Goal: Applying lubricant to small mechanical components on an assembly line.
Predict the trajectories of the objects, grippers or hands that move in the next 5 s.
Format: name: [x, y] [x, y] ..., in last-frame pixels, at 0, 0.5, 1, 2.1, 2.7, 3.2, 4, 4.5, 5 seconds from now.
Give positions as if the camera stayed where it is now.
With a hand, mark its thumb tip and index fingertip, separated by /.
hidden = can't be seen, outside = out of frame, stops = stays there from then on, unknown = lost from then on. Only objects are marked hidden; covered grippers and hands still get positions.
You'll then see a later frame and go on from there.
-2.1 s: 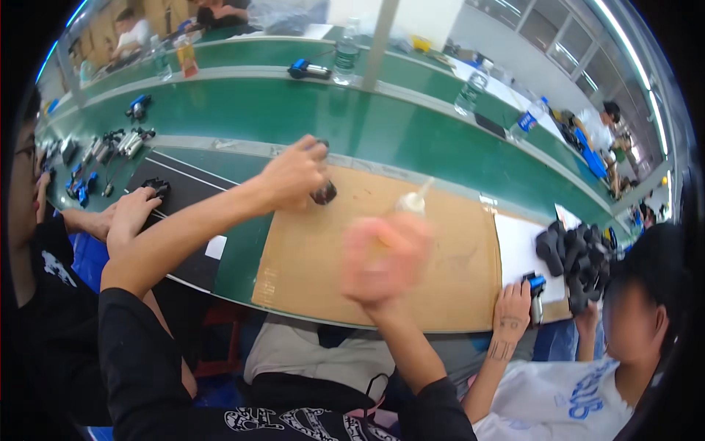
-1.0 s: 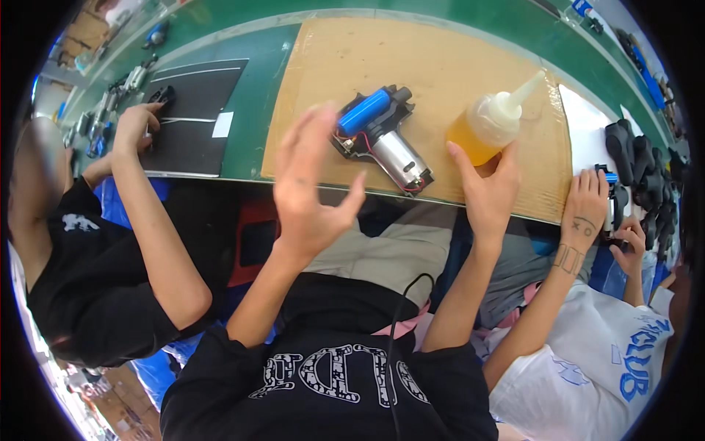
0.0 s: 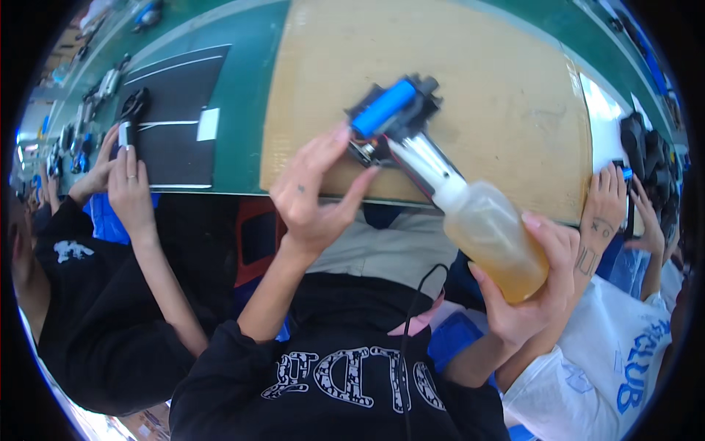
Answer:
squeeze bottle of yellow lubricant: [493, 237] [479, 234] [515, 216] [472, 234] [467, 234] [470, 235] [478, 226] [500, 175] [444, 246]
motor assembly with blue battery: [399, 127] [393, 123] [393, 119] [396, 126] [398, 127] [402, 126] [399, 120] [395, 110] [405, 115]
left hand: [368, 168]/[347, 134] [389, 174]/[359, 130] [395, 176]/[366, 127] [361, 169]/[346, 134] [356, 168]/[345, 134] [358, 167]/[345, 133] [365, 168]/[349, 131] [365, 170]/[365, 118] [363, 172]/[362, 121]
right hand: [478, 265]/[529, 220] [460, 246]/[526, 195] [533, 232]/[590, 203] [429, 275]/[554, 209] [431, 267]/[537, 215] [444, 266]/[533, 221] [445, 253]/[546, 212] [485, 188]/[556, 141] [386, 275]/[511, 249]

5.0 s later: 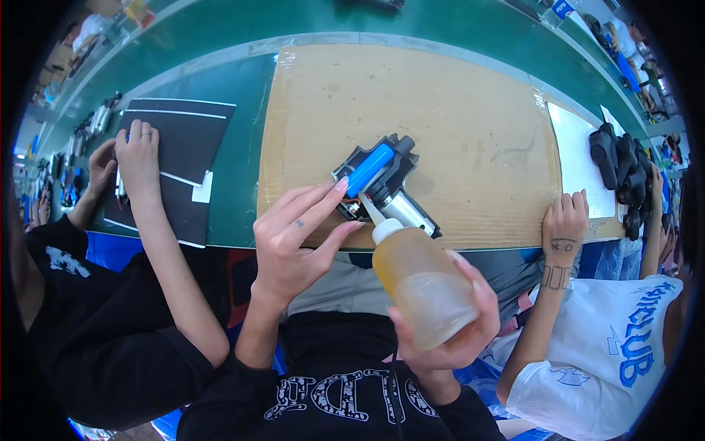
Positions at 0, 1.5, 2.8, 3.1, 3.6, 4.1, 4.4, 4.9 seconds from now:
squeeze bottle of yellow lubricant: [422, 284] [533, 256] [501, 290] [485, 268] [477, 268] [459, 272] stops
motor assembly with blue battery: [381, 183] [556, 118] [585, 184] stops
motor assembly with blue battery: [125, 70] [125, 70] [125, 70] [381, 168] [382, 173] [391, 174] stops
left hand: [347, 225]/[343, 183] [518, 134]/[547, 136] [352, 231]/[379, 203] [337, 209]/[331, 175] [343, 197]/[339, 160] [353, 208]/[347, 171] [360, 210]/[353, 174] [359, 210]/[354, 173]
right hand: [376, 313]/[478, 280] [523, 295]/[571, 267] [509, 322]/[541, 284] [490, 295]/[534, 264] [475, 292]/[527, 259] [425, 298]/[510, 260] [421, 292]/[509, 255] [421, 297]/[504, 263]

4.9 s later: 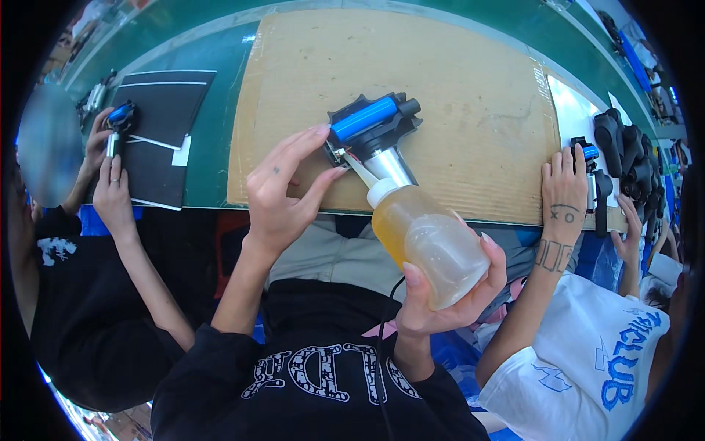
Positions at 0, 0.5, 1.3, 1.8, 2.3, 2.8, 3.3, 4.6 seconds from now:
squeeze bottle of yellow lubricant: [428, 243] [423, 254] [445, 203] [408, 252] [469, 210] [492, 285] [531, 324] [502, 297]
motor assembly with blue battery: [374, 137] [376, 139] [378, 140] [380, 141] [376, 145] [390, 132] [520, 88] [589, 180]
left hand: [334, 171]/[326, 131] [336, 172]/[326, 132] [340, 175]/[340, 125] [342, 175]/[341, 125] [342, 169]/[332, 118] [391, 181]/[414, 158] [496, 114]/[530, 110] [349, 221]/[339, 164]
right hand: [387, 266]/[484, 238] [387, 281]/[486, 256] [417, 216]/[504, 182] [359, 277]/[466, 272] [446, 233]/[520, 228] [453, 320]/[535, 305] [518, 360]/[556, 344] [502, 339]/[549, 295]

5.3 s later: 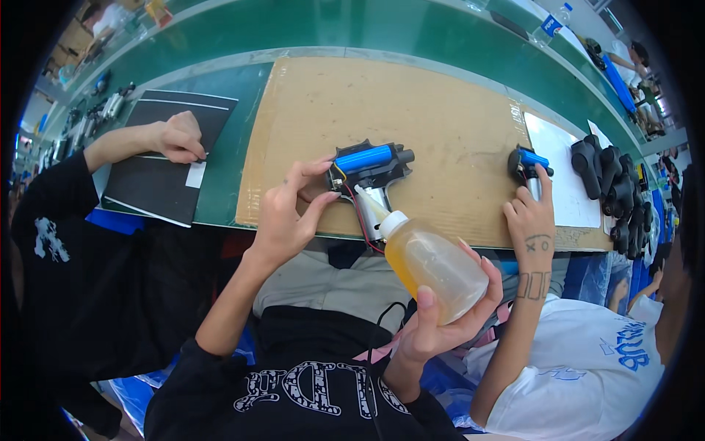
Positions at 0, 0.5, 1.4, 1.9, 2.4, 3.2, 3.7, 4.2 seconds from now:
squeeze bottle of yellow lubricant: [435, 268] [420, 270] [423, 279] [422, 262] [409, 262] [436, 243] [493, 185] [481, 176]
motor assembly with blue battery: [369, 178] [375, 182] [378, 185] [380, 184] [380, 184] [382, 189] stops
left hand: [330, 198]/[324, 167] [339, 212]/[331, 182] [345, 214]/[335, 184] [345, 216]/[343, 172] [345, 216]/[352, 172] [346, 217]/[353, 176] [347, 212]/[354, 171] [348, 209]/[356, 166]
right hand: [414, 287]/[488, 260] [393, 293]/[470, 261] [394, 303]/[476, 280] [393, 281]/[473, 256] [381, 287]/[468, 267] [432, 262]/[496, 257] [523, 212]/[504, 174] [460, 197]/[498, 171]

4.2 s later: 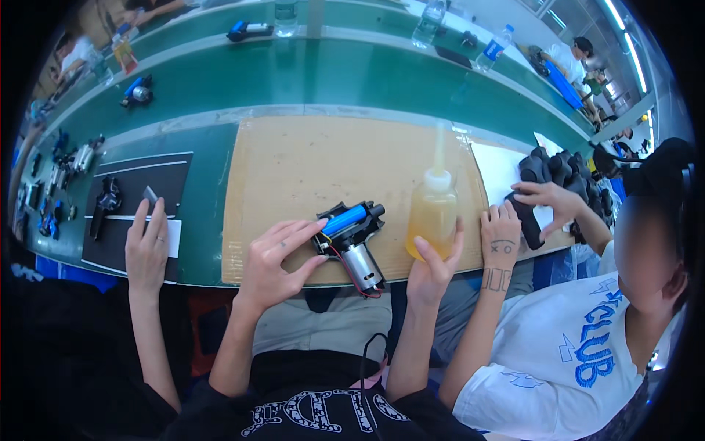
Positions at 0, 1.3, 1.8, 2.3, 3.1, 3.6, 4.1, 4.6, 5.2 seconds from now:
squeeze bottle of yellow lubricant: [433, 218] [412, 228] [412, 228] [412, 228] [413, 225] [448, 233] [448, 237] [436, 230] [421, 227]
motor assembly with blue battery: [351, 237] [344, 232] [327, 226] [334, 225] [343, 236] [393, 173] [506, 220] stops
motor assembly with blue battery: [138, 94] [138, 94] [138, 94] [138, 94] [138, 94] [138, 94] [138, 94] [333, 61] [337, 206]
left hand: [320, 258]/[324, 221] [320, 259]/[323, 220] [320, 259]/[321, 220] [319, 260]/[320, 222] [353, 287]/[373, 269] [379, 212]/[397, 200] [414, 124]/[441, 114] [321, 79]/[340, 73] [336, 233]/[362, 223]
right hand: [418, 235]/[450, 205] [408, 256]/[446, 240] [332, 239]/[334, 231] [338, 255]/[335, 246] [383, 235]/[424, 210] [419, 230]/[459, 220] [415, 234]/[464, 223] [404, 230]/[453, 216] [390, 240]/[432, 212]

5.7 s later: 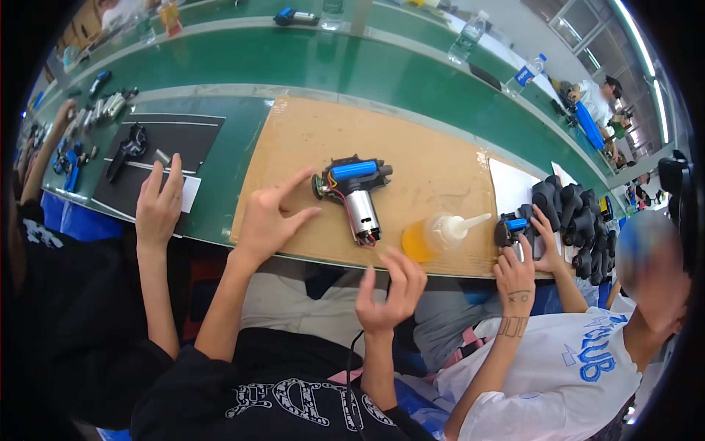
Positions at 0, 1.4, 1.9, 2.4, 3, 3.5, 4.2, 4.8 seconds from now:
squeeze bottle of yellow lubricant: [434, 237] [434, 237] [434, 237] [434, 237] [416, 254] [392, 274] [386, 267] [385, 273]
motor assembly with blue battery: [355, 191] [352, 186] [349, 188] [341, 204] stops
left hand: [313, 210]/[308, 168] [325, 220]/[322, 191] [325, 220]/[322, 189] [309, 232]/[315, 188] [304, 233]/[315, 194] [307, 237]/[317, 199] stops
right hand: [373, 267]/[393, 251] [344, 212]/[342, 199] [341, 219]/[343, 207] [374, 250]/[400, 240] [396, 271]/[438, 238] [391, 303]/[411, 257] [374, 276]/[402, 257] [377, 267]/[399, 263]

